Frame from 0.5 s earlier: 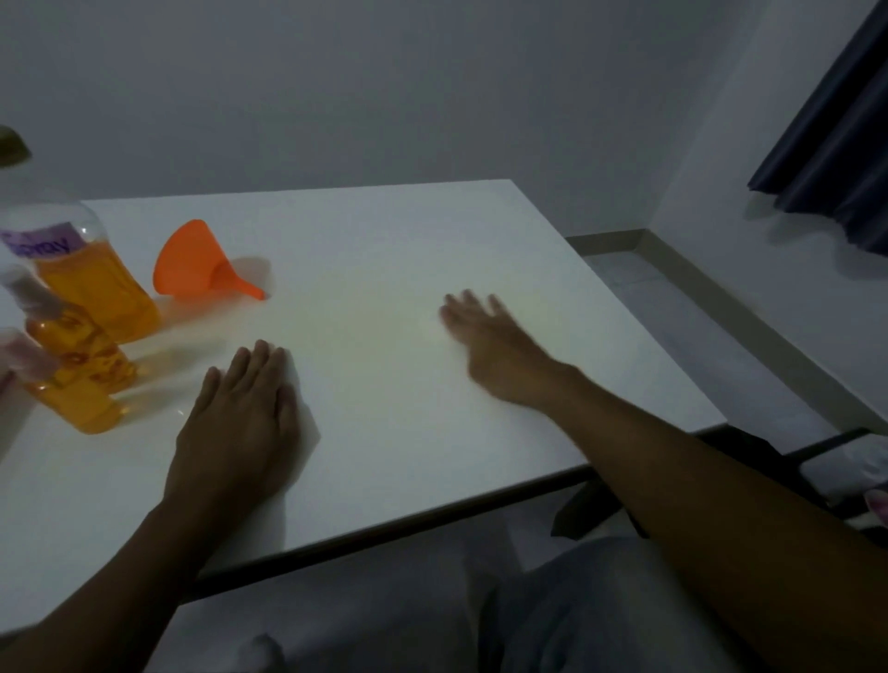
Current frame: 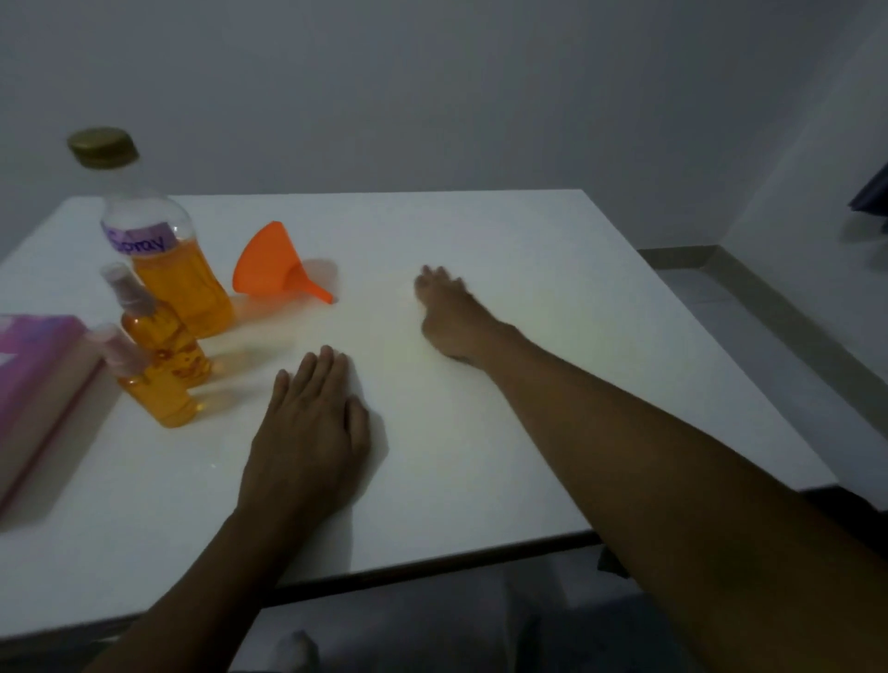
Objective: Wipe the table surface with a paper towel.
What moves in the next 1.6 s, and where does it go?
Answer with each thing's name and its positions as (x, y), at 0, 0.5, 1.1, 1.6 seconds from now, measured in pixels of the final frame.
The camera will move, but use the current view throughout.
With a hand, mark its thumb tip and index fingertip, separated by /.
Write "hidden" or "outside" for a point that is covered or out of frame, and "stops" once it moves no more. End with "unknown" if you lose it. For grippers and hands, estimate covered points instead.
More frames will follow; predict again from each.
white paper towel: (419, 294) (519, 336) (473, 369) (458, 421)
left hand: (356, 401)/(337, 355) (335, 410)/(312, 361) (332, 409)/(313, 362) (336, 403)/(318, 356)
right hand: (443, 315)/(430, 276) (564, 356)/(528, 311) (533, 395)/(494, 335) (512, 445)/(455, 381)

